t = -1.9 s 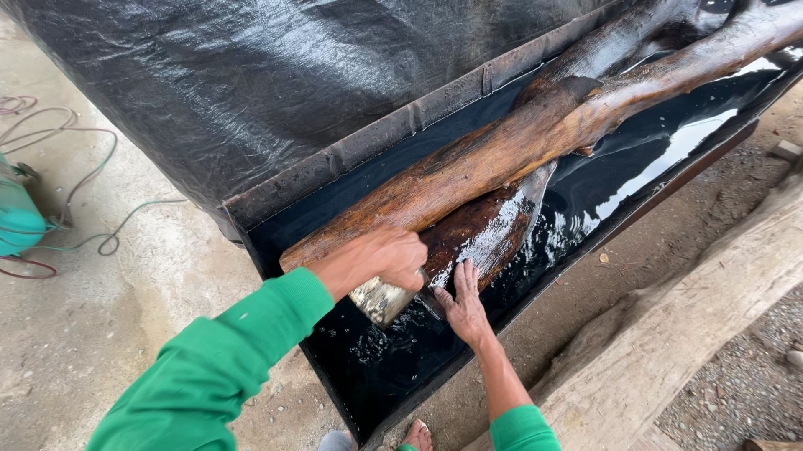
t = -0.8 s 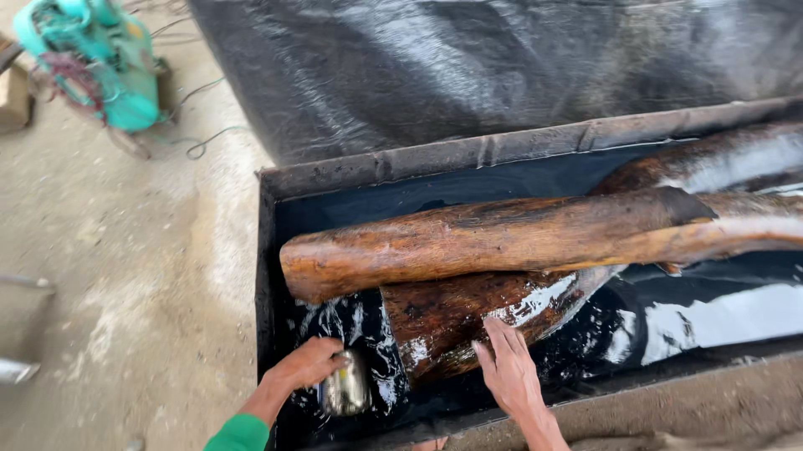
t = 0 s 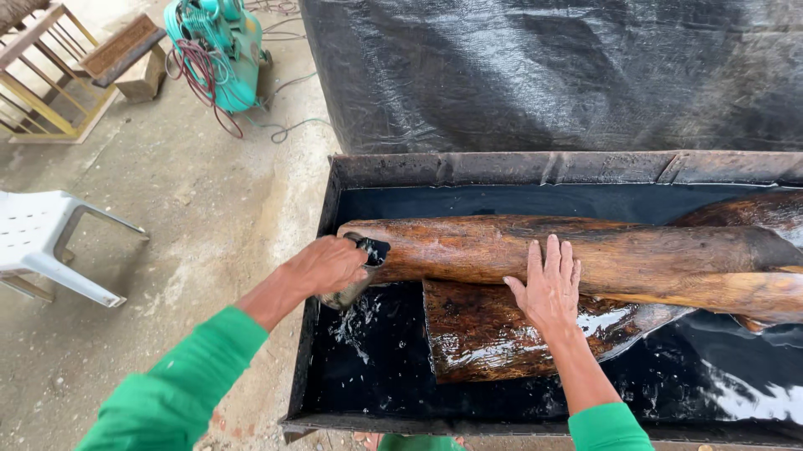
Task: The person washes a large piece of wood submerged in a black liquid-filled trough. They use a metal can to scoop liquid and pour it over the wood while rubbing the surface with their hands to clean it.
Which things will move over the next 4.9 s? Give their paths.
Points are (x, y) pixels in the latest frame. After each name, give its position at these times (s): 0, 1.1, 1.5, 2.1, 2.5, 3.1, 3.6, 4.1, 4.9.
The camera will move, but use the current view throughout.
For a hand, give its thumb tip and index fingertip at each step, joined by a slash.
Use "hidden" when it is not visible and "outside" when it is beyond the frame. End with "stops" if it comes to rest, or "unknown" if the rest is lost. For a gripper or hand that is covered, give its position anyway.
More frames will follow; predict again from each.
ribbed metal can: (351, 276) (401, 256) (342, 259) (457, 250) (462, 266) (353, 336) (368, 356) (369, 348) (436, 257)
left hand: (364, 275)/(351, 269) (423, 243)/(414, 241) (368, 252)/(367, 244) (484, 250)/(491, 242) (486, 257)/(483, 250) (366, 322)/(360, 315) (392, 338)/(380, 325) (380, 333)/(370, 329) (442, 255)/(431, 244)
right hand: (506, 277)/(535, 238) (512, 281)/(533, 237) (514, 282)/(534, 238) (518, 286)/(531, 239) (527, 281)/(536, 236) (567, 279)/(576, 236) (573, 278)/(583, 236) (571, 278)/(582, 236) (670, 267)/(690, 223)

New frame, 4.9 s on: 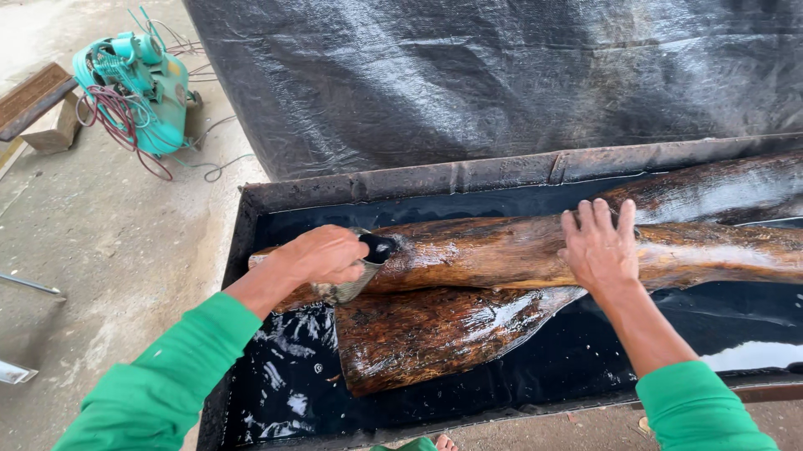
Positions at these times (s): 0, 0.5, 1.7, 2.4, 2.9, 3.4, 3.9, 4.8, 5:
ribbed metal can: (351, 272) (418, 264) (476, 248) (480, 263) (452, 270) (379, 333) (317, 384) (285, 402) (292, 398)
left hand: (356, 269)/(346, 260) (431, 251)/(421, 243) (494, 236)/(484, 225) (506, 250)/(489, 239) (477, 257)/(463, 246) (403, 319)/(383, 312) (343, 362)/(322, 355) (303, 380)/(294, 371) (314, 379)/(305, 369)
right hand: (561, 254)/(570, 212) (566, 243)/(580, 204) (562, 249)/(570, 201) (562, 245)/(571, 198) (563, 243)/(573, 197) (562, 244)/(574, 197) (564, 247)/(576, 201) (584, 249)/(597, 204) (588, 250)/(605, 203)

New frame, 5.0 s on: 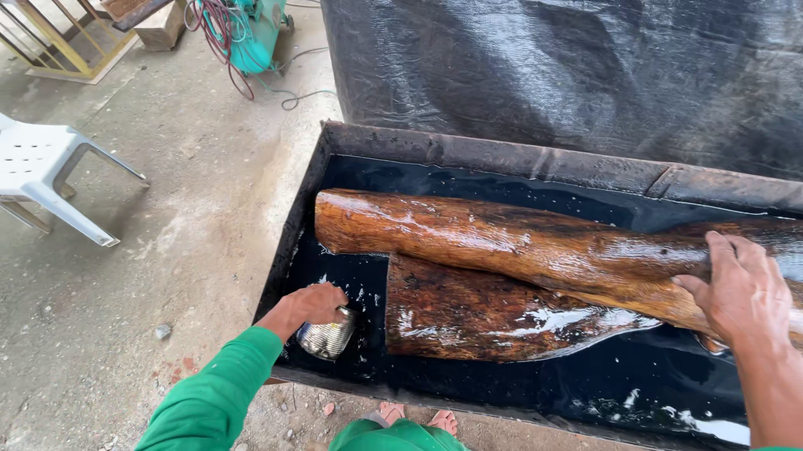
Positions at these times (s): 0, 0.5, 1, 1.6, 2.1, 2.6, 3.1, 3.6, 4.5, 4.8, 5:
ribbed metal can: (326, 333) (336, 326) (321, 282) (429, 238) (513, 253) (470, 281) (390, 320) (400, 352) (525, 371) (544, 389) (550, 393)
left hand: (349, 323)/(342, 311) (356, 320)/(345, 313) (323, 283)/(315, 275) (432, 234)/(426, 224) (523, 244)/(515, 233) (481, 272)/(473, 261) (404, 309)/(393, 297) (419, 335)/(405, 323) (538, 359)/(531, 351) (559, 387)/(559, 380) (573, 396)/(572, 390)
right hand: (674, 278)/(716, 232) (670, 268)/(720, 223) (675, 280)/(715, 233) (649, 274)/(689, 227) (641, 271)/(683, 224) (642, 269)/(684, 224) (646, 270)/(687, 225) (645, 270)/(684, 224) (619, 268)/(663, 221) stops

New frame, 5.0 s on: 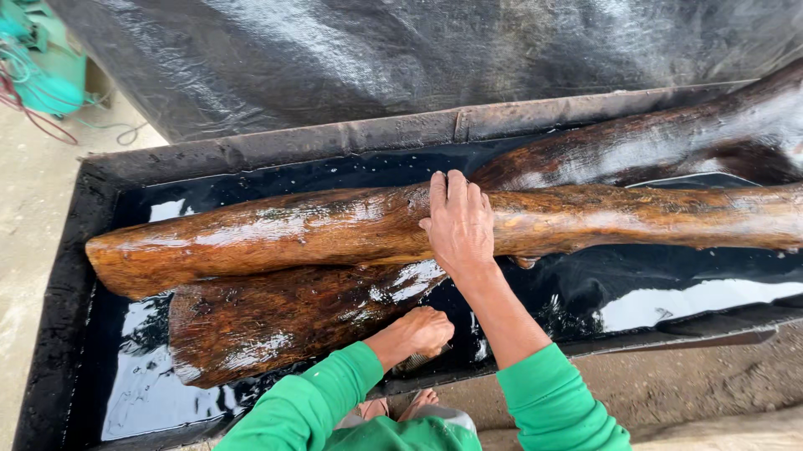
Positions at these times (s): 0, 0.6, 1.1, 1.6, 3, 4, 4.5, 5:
ribbed metal can: (418, 355) (435, 338) (451, 323) (483, 268) (513, 223) (491, 213) (501, 211) (551, 215)
left hand: (438, 349)/(436, 343) (457, 336)/(453, 335) (455, 317)/(442, 318) (481, 254)/(468, 253) (540, 233)/(528, 223) (449, 197)/(426, 173) (448, 197)/(428, 175) (443, 201)/(425, 177)
right hand: (421, 226)/(438, 172) (419, 252)/(437, 187) (479, 251)/(483, 203) (489, 257)/(488, 211) (512, 239)/(528, 196) (502, 250)/(491, 180) (509, 245)/(502, 177) (553, 247)/(553, 180)

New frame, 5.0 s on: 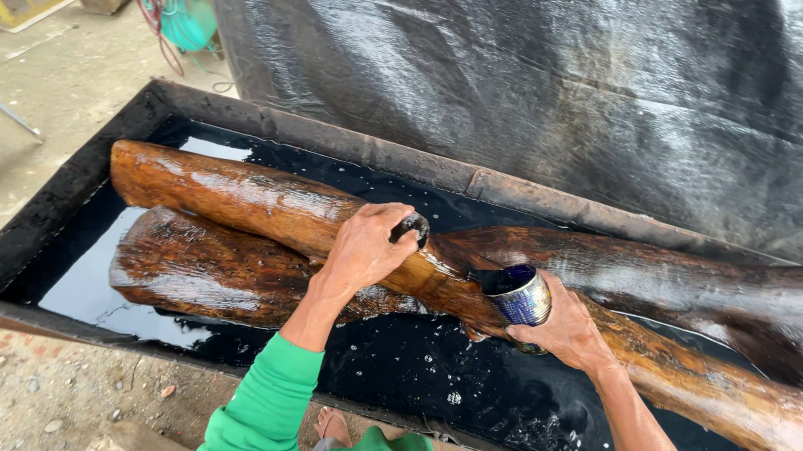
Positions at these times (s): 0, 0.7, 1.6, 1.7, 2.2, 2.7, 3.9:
ribbed metal can: (523, 301) (601, 345) (608, 355) (581, 347) (450, 363) (414, 361) (412, 337)
left hand: (412, 236)/(408, 208) (404, 237)/(401, 210) (402, 238)/(398, 209) (402, 237)/(398, 205) (451, 376)/(437, 363) (409, 339)/(406, 343) (403, 347)/(396, 342)
right hand: (510, 332)/(541, 269) (586, 374)/(620, 315) (605, 392)/(635, 322) (579, 385)/(609, 314) (435, 399)/(473, 335) (458, 424)/(500, 382) (517, 435)/(546, 408)

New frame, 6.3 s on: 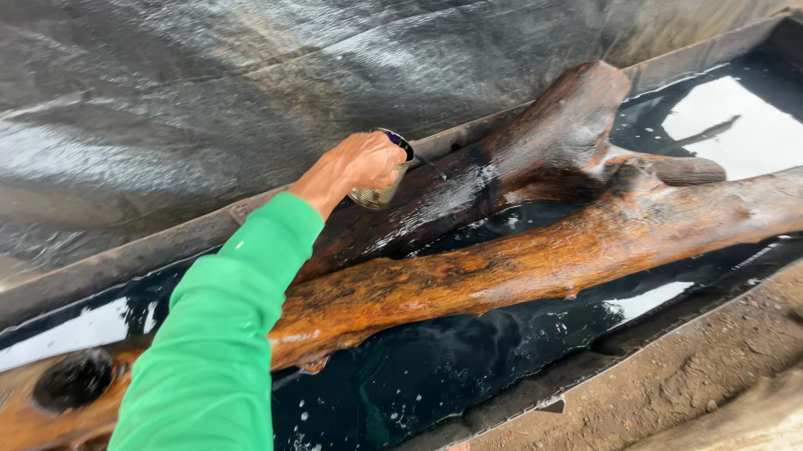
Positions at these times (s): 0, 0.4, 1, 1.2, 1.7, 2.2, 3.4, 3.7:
ribbed metal can: (379, 175) (338, 315) (328, 395) (330, 396) (336, 397) (343, 398) (363, 358) (385, 352)
left hand: (392, 169)/(394, 167) (327, 331)/(315, 327) (325, 425)/(323, 431) (333, 414)/(329, 420) (342, 404)/(337, 410) (337, 410)/(322, 413) (370, 360)/(354, 361) (394, 349)/(377, 350)

